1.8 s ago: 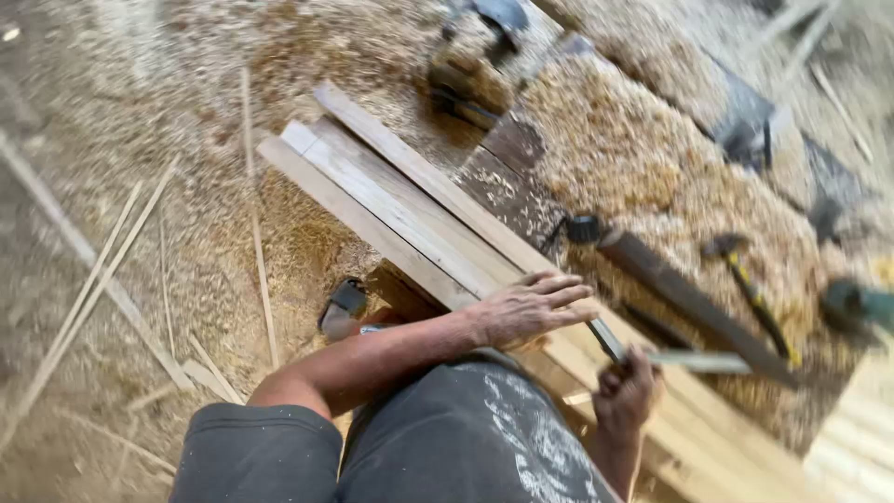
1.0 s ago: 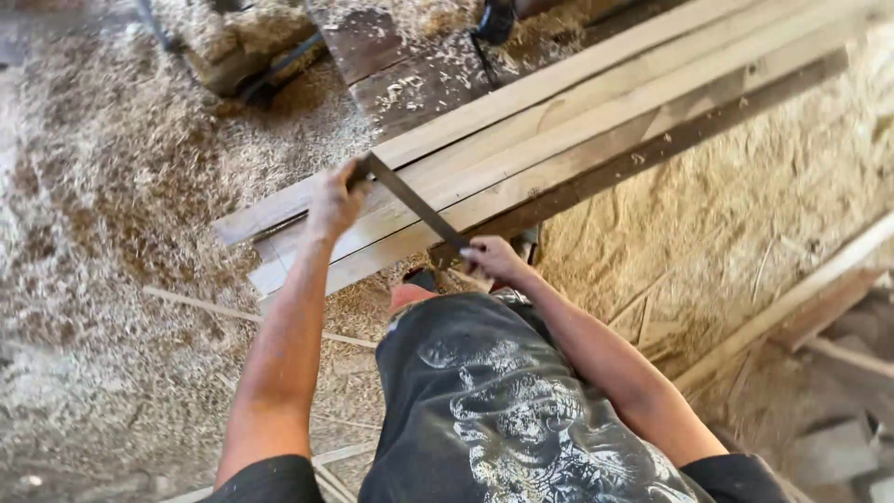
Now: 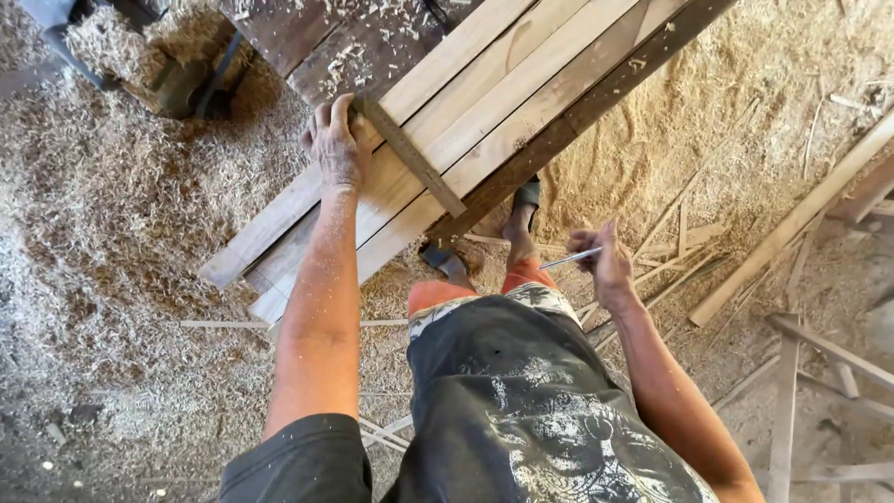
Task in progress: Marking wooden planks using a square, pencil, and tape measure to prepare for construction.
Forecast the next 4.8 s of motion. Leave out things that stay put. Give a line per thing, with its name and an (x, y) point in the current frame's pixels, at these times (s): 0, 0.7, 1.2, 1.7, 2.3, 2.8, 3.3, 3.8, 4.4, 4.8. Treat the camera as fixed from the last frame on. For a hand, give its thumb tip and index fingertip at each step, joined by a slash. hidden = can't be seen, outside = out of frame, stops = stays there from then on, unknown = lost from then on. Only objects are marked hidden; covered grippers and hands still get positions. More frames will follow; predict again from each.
metal try square with dark handle: (408, 154) (396, 146) (399, 150) (393, 142) (396, 140) (378, 144) (495, 174) (475, 150) (445, 122) (446, 118)
white pen with black cap: (571, 258) (482, 146) (389, 100) (409, 128) (466, 193) (491, 198) hidden hidden (505, 179) (503, 180)
left hand: (359, 122)/(351, 100) (407, 164)/(330, 84) (401, 158)/(327, 84) (403, 160)/(327, 85) (404, 158)/(327, 83) (328, 126)/(309, 105) (472, 247)/(461, 238) (457, 217)/(410, 116) (442, 214)/(430, 129) (442, 208)/(441, 127)
right hand: (615, 224)/(576, 236) (485, 123)/(476, 141) (376, 95)/(370, 84) (403, 130)/(397, 126) (461, 193)/(455, 187) (473, 195)/(479, 213) (471, 235)/(468, 223) (504, 193)/(498, 188) (478, 165)/(484, 177) (480, 161)/(485, 173)

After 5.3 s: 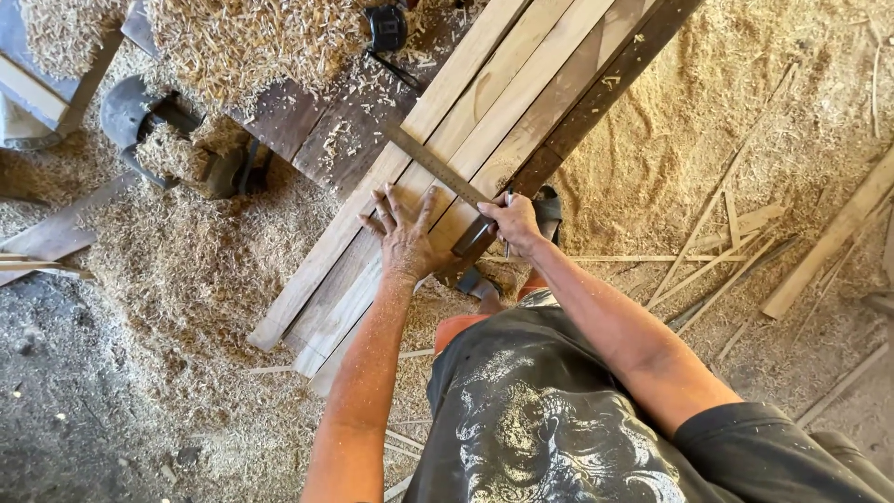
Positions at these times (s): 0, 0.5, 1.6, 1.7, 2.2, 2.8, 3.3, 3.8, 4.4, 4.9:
white pen with black cap: (507, 221) (504, 224) (429, 136) (425, 140) (459, 161) (518, 197) (488, 174) (471, 159) (429, 139) (382, 96)
left hand: (460, 256)/(433, 188) (474, 259)/(430, 188) stops
right hand: (480, 205)/(490, 212) (477, 209)/(488, 215) (412, 131)/(408, 133) (411, 134)/(407, 134) (446, 160)/(443, 162) (510, 198)/(511, 206) (481, 181)/(490, 184) (464, 168)/(469, 175) (424, 151)/(437, 154) (369, 91)/(370, 98)

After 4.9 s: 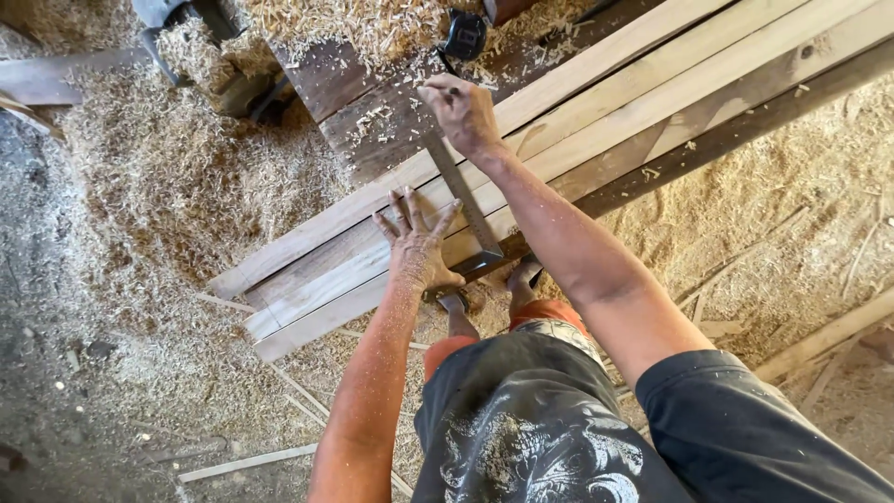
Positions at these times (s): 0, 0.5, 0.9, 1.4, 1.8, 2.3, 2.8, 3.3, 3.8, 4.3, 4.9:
metal try square with dark handle: (465, 198) (471, 186) (616, 160) (497, 176) (453, 135) (403, 255) (354, 322) (360, 311) (354, 314) (349, 322) (335, 323)
white pen with black cap: (439, 92) (514, 246) (635, 241) (566, 226) (523, 173) (482, 253) (397, 296) (406, 284) (402, 284) (355, 281) (332, 303)
left hand: (464, 288)/(456, 202) (466, 273)/(460, 190) (431, 282)/(387, 230) (434, 364)/(394, 350) (448, 386)/(433, 378) (386, 366)/(372, 358) (319, 346)/(325, 341) (318, 336)/(331, 335) (307, 341)/(320, 340) (301, 342)/(317, 346) (299, 345)/(314, 345)
right hand: (428, 83)/(426, 88) (485, 241)/(494, 255) (604, 230)/(600, 238) (537, 232)/(542, 237) (500, 178)/(506, 183) (451, 249)/(460, 253) (387, 310)/(404, 313) (397, 295)/(407, 295) (392, 297)/(404, 293) (333, 281)/(353, 293) (322, 320)/(327, 315)

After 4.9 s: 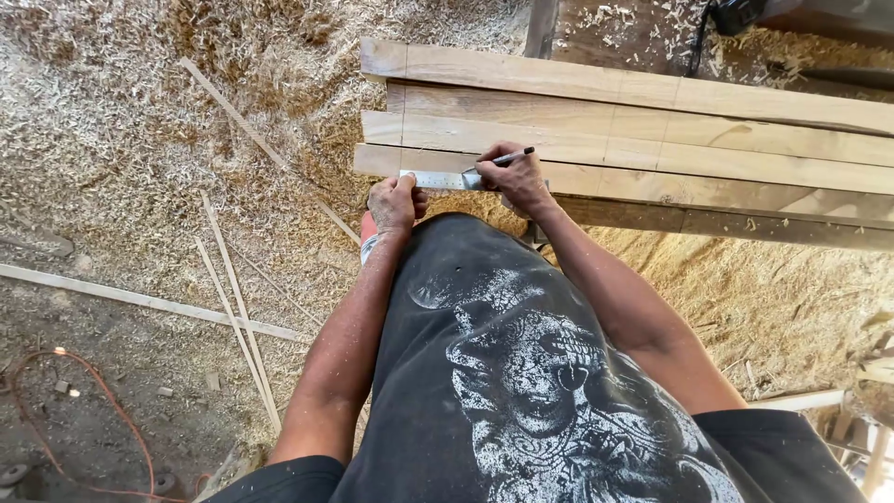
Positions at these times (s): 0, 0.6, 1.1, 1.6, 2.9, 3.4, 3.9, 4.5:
metal try square with dark handle: (468, 180) (467, 181) (486, 182) (487, 83) (449, 147) (445, 158) (447, 172) (452, 166)
white pen with black cap: (504, 158) (506, 157) (602, 136) (607, 125) (531, 144) (426, 196) (430, 168) (436, 136)
left hand: (409, 174)/(419, 186) (408, 174)/(418, 187) (408, 184)/(418, 193) (369, 122)/(390, 122) (476, 210)/(466, 214) (477, 222)/(460, 210) (478, 223)/(466, 218) (482, 221)/(469, 218)
right hand: (478, 166)/(479, 165) (478, 160)/(479, 161) (575, 136)/(560, 162) (586, 153)/(545, 124) (502, 153)/(504, 172) (425, 222)/(421, 216) (429, 195)/(429, 190) (434, 164)/(431, 159)

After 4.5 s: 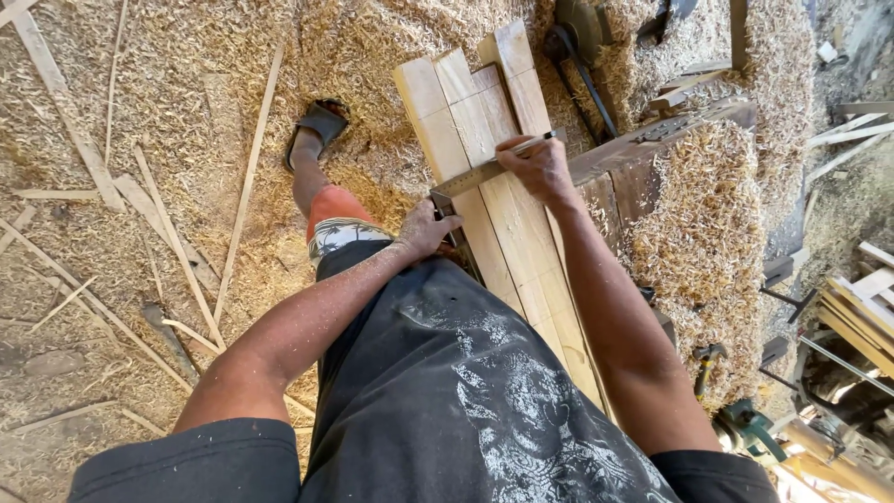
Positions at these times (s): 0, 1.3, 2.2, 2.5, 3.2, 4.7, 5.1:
metal try square with dark handle: (489, 170) (488, 172) (486, 172) (501, 186) (557, 205) (489, 194) (484, 185)
white pen with black cap: (525, 145) (557, 134) (497, 162) (552, 225) hidden (566, 255) (536, 141)
left hand: (461, 220)/(446, 208) (453, 222)/(440, 215) (458, 222)/(438, 215) (460, 233)/(458, 209) (483, 246)/(523, 222) (483, 164)/(478, 184) (487, 163)/(485, 172)
right hand: (501, 154)/(500, 150) (530, 140)/(527, 135) (492, 164)/(490, 156) (524, 228)/(517, 217) (512, 247)/(529, 225) (552, 241)/(536, 244) (522, 127)/(515, 124)

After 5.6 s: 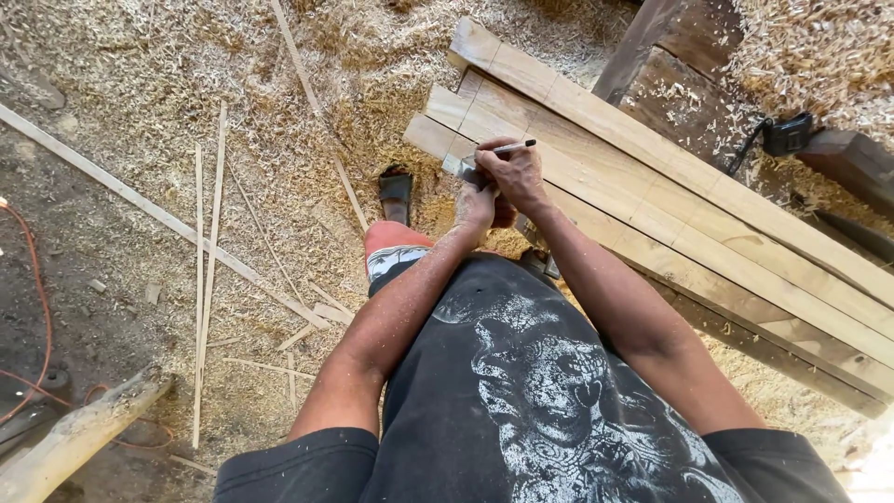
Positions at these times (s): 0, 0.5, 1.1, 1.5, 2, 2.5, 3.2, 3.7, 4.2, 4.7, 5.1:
metal try square with dark handle: (503, 191) (503, 199) (512, 135) (477, 139) (473, 135) (472, 138) (468, 154) (466, 158) (464, 171) (468, 166) (470, 176)
white pen with black cap: (506, 148) (601, 135) (504, 193) (498, 176) (559, 190) (557, 194) (444, 176) (450, 171) (475, 146) (458, 195) (480, 130)
left hand: (499, 177)/(495, 178) (477, 182)/(482, 198) (465, 186)/(490, 187) (465, 207)/(463, 206) (459, 195)/(456, 194) (458, 195)/(458, 196) (458, 213)/(463, 214) (457, 218)/(458, 216) (454, 222)/(457, 224) (455, 224)/(459, 224) (466, 230)/(458, 236)
right hand: (479, 156)/(478, 151) (575, 145)/(558, 153) (484, 211)/(483, 195) (496, 196)/(499, 190) (545, 198)/(542, 199) (547, 180)/(532, 191) (434, 193)/(433, 189) (438, 194)/(438, 187) (464, 155)/(460, 154) (443, 195)/(439, 190) (467, 139)/(463, 143)

